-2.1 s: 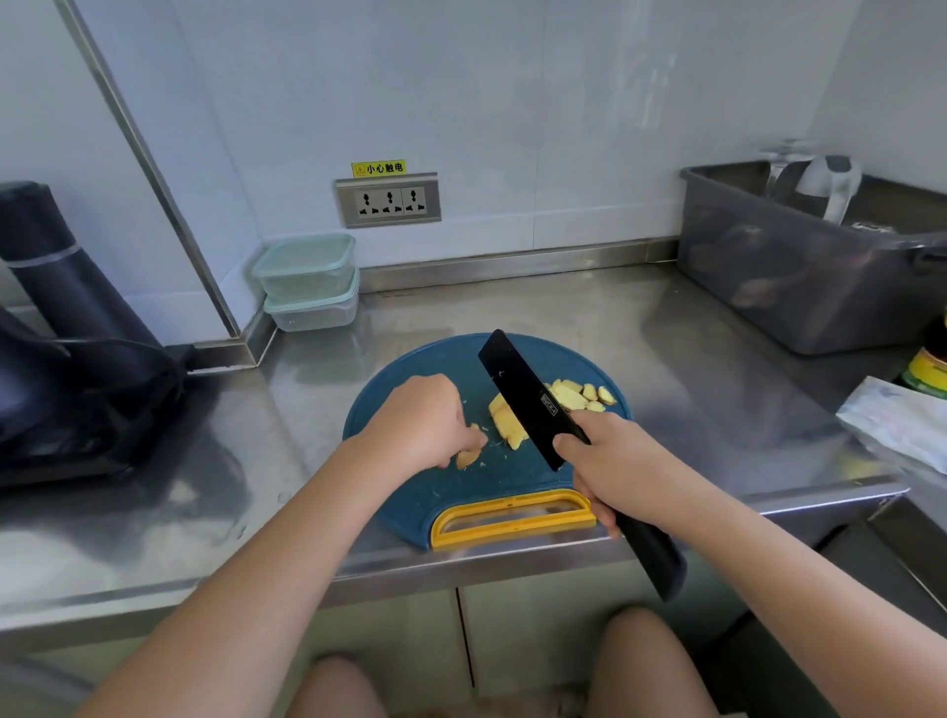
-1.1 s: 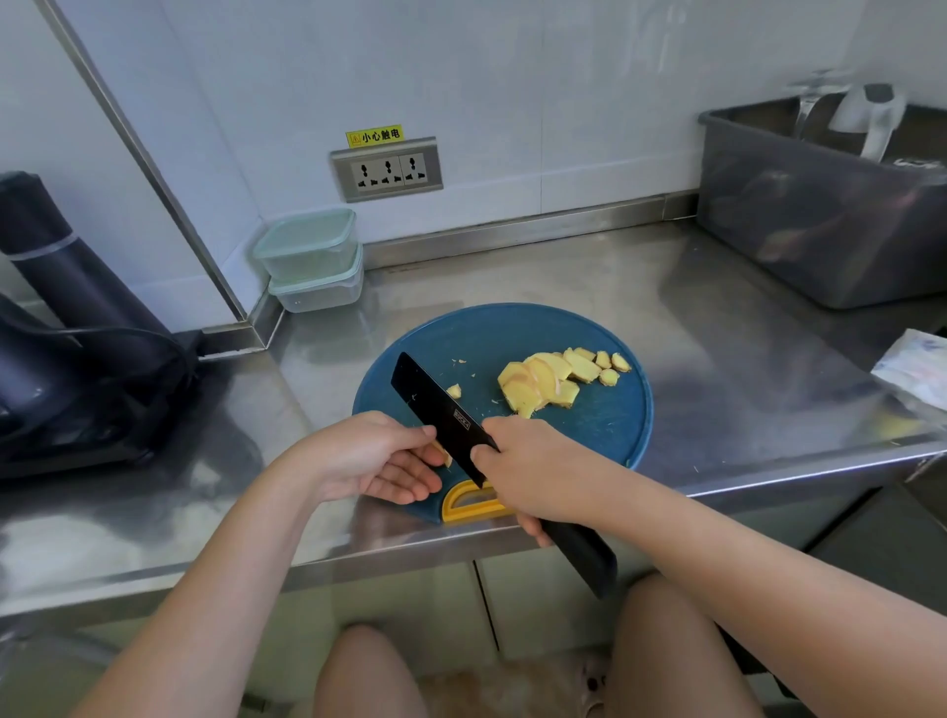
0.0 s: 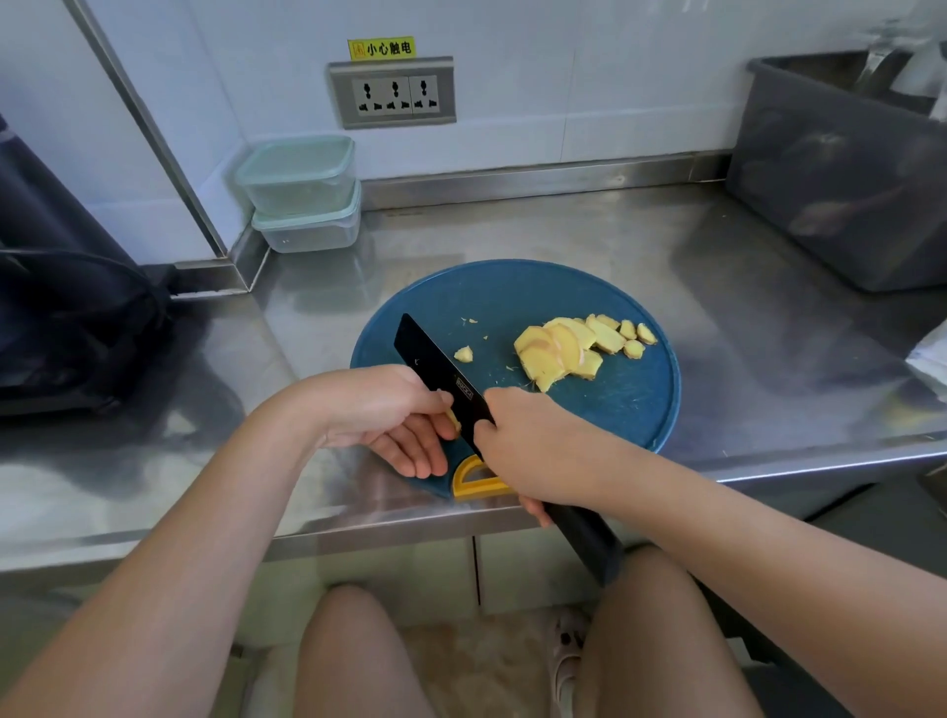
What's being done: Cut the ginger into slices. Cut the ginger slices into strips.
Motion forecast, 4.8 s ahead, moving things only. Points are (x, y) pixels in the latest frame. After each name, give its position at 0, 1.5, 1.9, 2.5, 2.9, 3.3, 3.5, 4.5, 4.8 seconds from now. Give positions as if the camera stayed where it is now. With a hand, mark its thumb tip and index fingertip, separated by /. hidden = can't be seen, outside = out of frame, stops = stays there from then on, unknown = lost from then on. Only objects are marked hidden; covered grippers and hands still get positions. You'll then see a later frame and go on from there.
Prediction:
black kitchen knife: (485, 426) (569, 396) (623, 348) (697, 319) (693, 318) (659, 340) (611, 365) (523, 403) (538, 410)
small ginger end piece: (450, 420) (462, 392) (449, 384) (505, 313) stops
stack of ginger slices: (540, 358) (540, 358) (540, 358) (540, 358) (563, 351) (511, 368) (466, 392) stops
left hand: (454, 393)/(448, 436) (470, 406)/(468, 433) (468, 400)/(431, 419) (511, 318)/(497, 340) (547, 360)/(592, 310) (514, 368)/(506, 363) (465, 380)/(466, 381) (477, 407)/(473, 364) (476, 400)/(469, 370)
right hand: (481, 426)/(488, 443) (554, 393)/(560, 414) (613, 345)/(620, 364) (685, 314)/(687, 335) (682, 314)/(688, 336) (646, 336)/(649, 357) (598, 363)/(601, 380) (530, 426)/(518, 402) (528, 402)/(531, 412)

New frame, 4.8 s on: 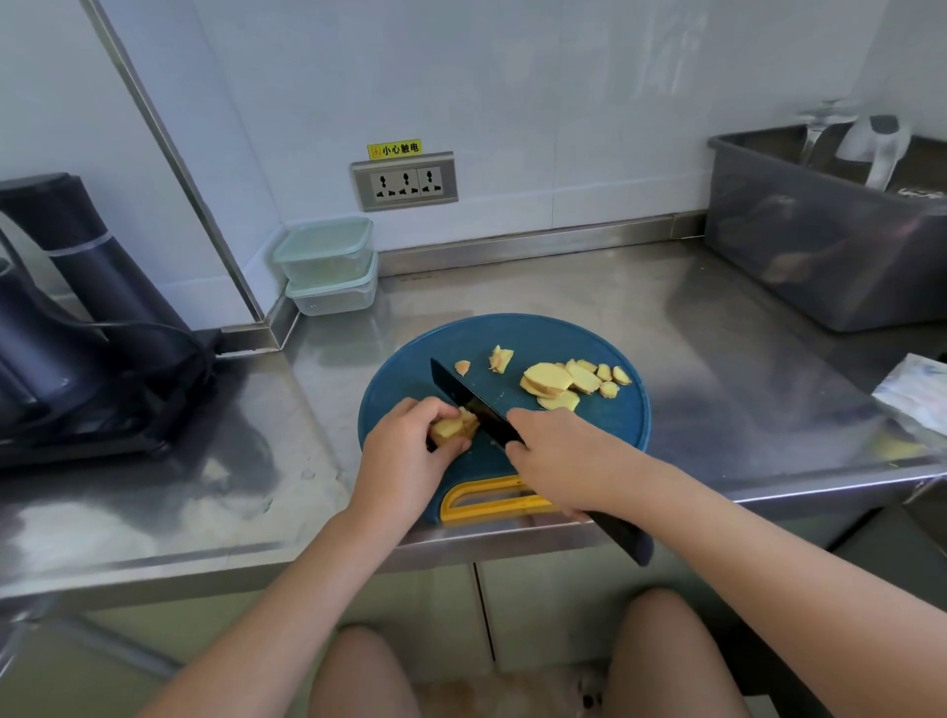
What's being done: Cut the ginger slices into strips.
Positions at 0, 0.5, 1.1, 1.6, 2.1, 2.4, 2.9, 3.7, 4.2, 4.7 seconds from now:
black kitchen knife: (521, 444) (471, 425) (471, 422) (465, 416) (455, 425) (455, 426) (458, 421) stops
stack of ginger slices: (453, 428) (412, 417) (402, 410) (400, 413) (398, 414) (400, 412) (400, 409) (387, 413) stops
left hand: (469, 437)/(463, 411) (432, 428)/(420, 417) (429, 422)/(423, 419) (428, 419)/(421, 412) (425, 426)/(419, 400) (425, 427)/(421, 407) (428, 427)/(422, 428) stops
right hand: (511, 436)/(516, 446) (470, 431)/(470, 433) (460, 421)/(473, 425) (449, 408)/(463, 414) (473, 437)/(464, 430) (478, 442)/(464, 431) (457, 425)/(464, 425) (447, 407)/(458, 420) (450, 417)/(460, 422) (452, 420)/(466, 427)

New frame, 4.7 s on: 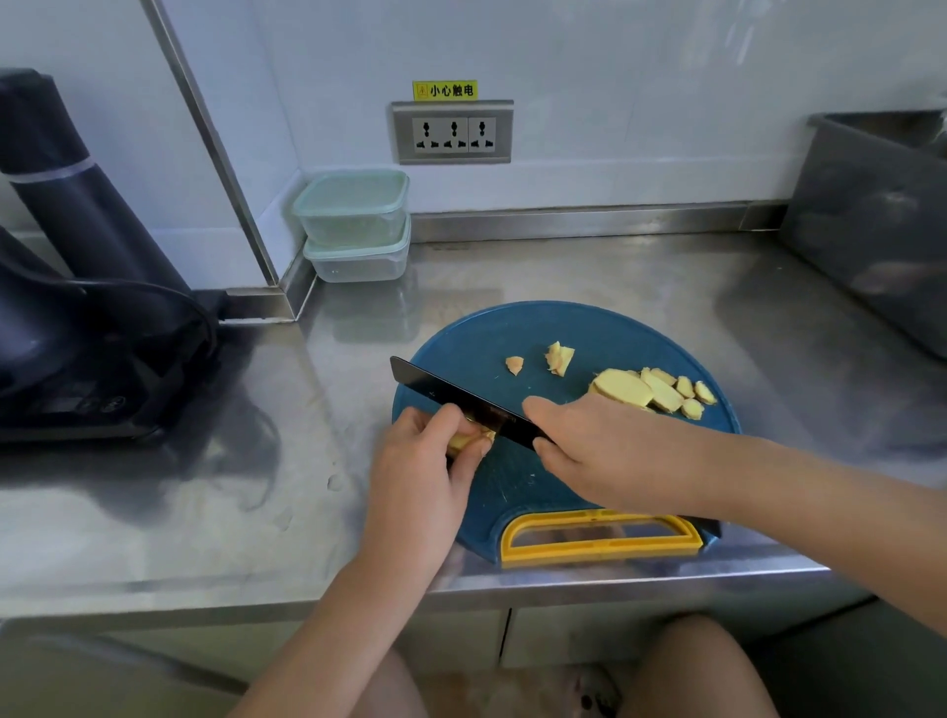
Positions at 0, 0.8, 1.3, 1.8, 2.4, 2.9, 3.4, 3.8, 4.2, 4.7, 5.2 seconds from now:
black kitchen knife: (536, 435) (492, 422) (518, 412) (534, 422) (524, 424) (503, 424) (497, 423) (497, 420) (525, 427) (531, 420) (522, 418)
right hand: (523, 438)/(539, 447) (487, 421)/(502, 430) (508, 412)/(515, 416) (521, 413)/(536, 423) (511, 418)/(534, 432) (494, 420)/(510, 430) (494, 424)/(503, 431) (497, 423)/(509, 438) (511, 432)/(527, 428) (508, 395)/(527, 413) (503, 393)/(512, 404)

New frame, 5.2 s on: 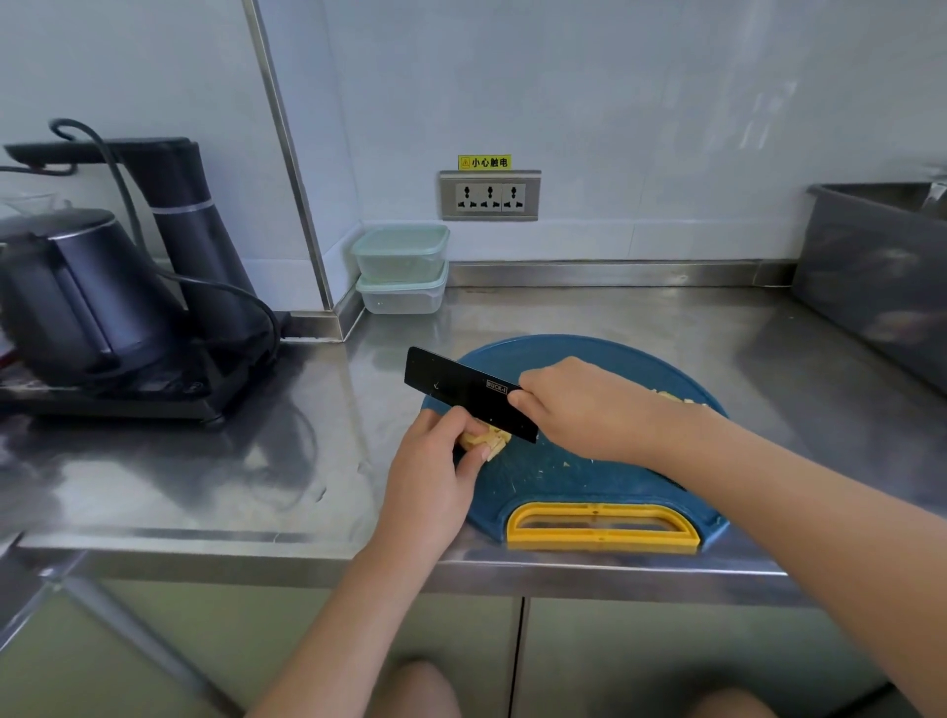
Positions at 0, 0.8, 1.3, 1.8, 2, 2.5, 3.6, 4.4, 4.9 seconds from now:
black kitchen knife: (533, 416) (533, 419) (506, 421) (512, 423) (510, 425) (499, 415) (533, 430) (527, 421) (527, 422)
right hand: (516, 390)/(525, 405) (509, 399)/(534, 415) (501, 421)/(508, 425) (498, 424)/(507, 433) (491, 426)/(502, 425) (491, 417)/(497, 421) (525, 407)/(527, 417) (513, 410)/(508, 404) (518, 409)/(514, 411)

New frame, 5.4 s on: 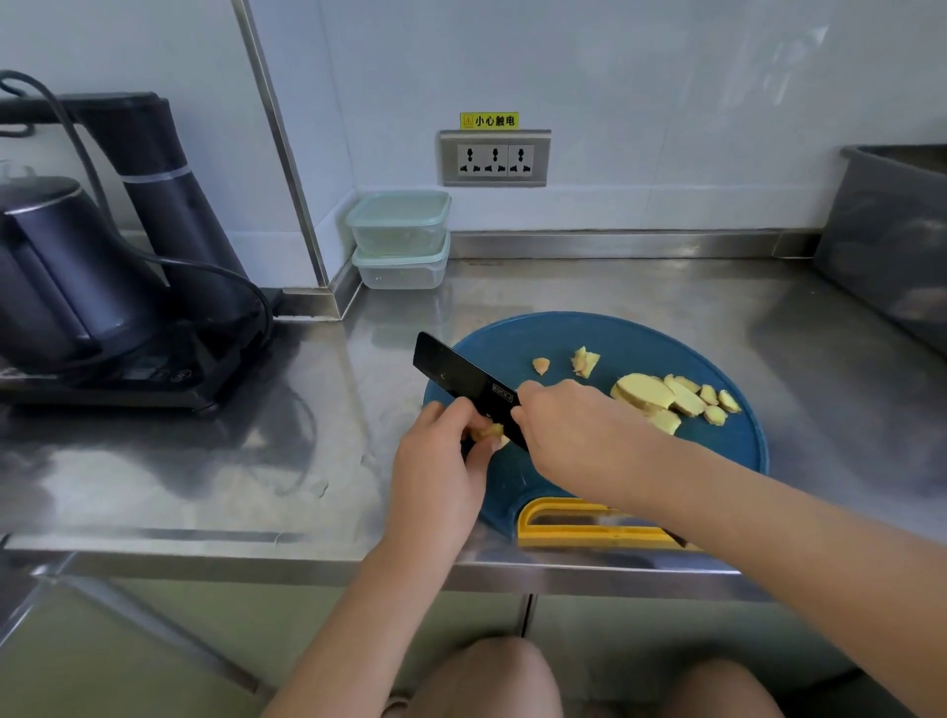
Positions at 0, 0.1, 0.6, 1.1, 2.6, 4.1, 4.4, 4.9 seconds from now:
black kitchen knife: (530, 420) (527, 421) (500, 404) (546, 412) (517, 418) (535, 404) (532, 421) (533, 422)
right hand: (527, 423)/(529, 425) (523, 420)/(528, 421) (488, 402)/(499, 411) (530, 385)/(548, 412) (493, 420)/(510, 429) (525, 389)/(539, 395) (532, 415)/(517, 398) (538, 426)/(524, 408)

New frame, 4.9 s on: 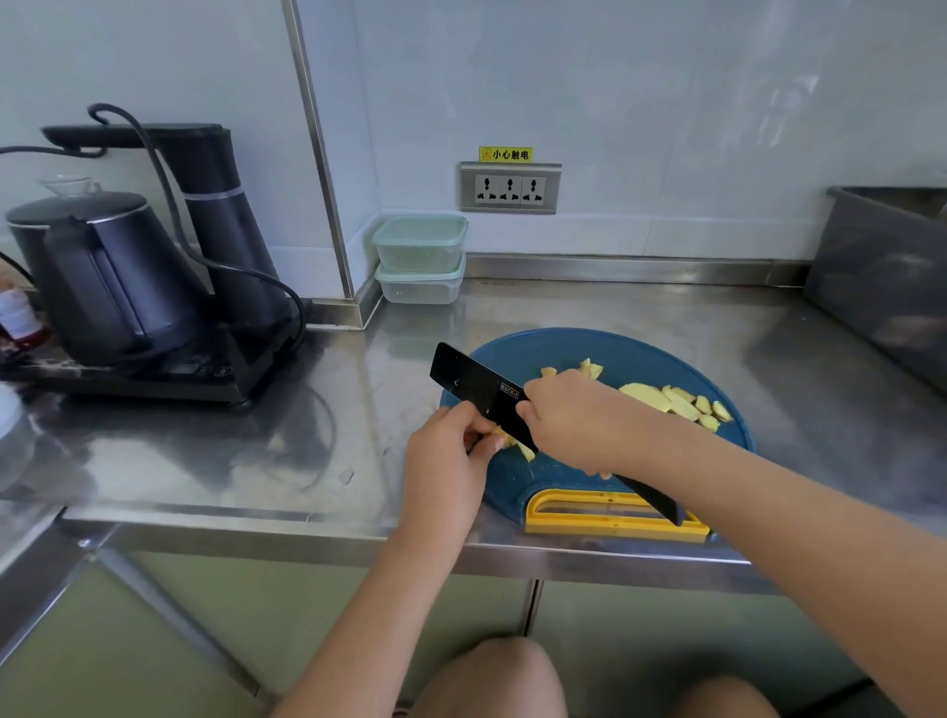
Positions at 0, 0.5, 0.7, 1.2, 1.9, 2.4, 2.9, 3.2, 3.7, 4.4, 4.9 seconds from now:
black kitchen knife: (542, 422) (522, 420) (512, 417) (527, 439) (507, 414) (556, 413) (540, 420) (540, 419) (539, 418) (526, 423) (509, 422)
left hand: (497, 435)/(495, 433) (491, 433)/(492, 431) (487, 433)/(490, 432) (489, 434)/(490, 438) (485, 436)/(488, 434) (493, 431)/(493, 429) (494, 430)/(491, 432) (490, 433)/(493, 434) (492, 432)/(493, 432) (484, 433)/(489, 434) (477, 429)/(488, 428)
right hand: (547, 425)/(533, 410) (510, 411)/(516, 422) (499, 416)/(509, 426) (524, 445)/(530, 445) (500, 410)/(501, 421) (541, 386)/(557, 416) (522, 394)/(541, 423) (529, 386)/(537, 417) (529, 392)/(535, 421) (525, 431)/(529, 436) (500, 410)/(504, 425)

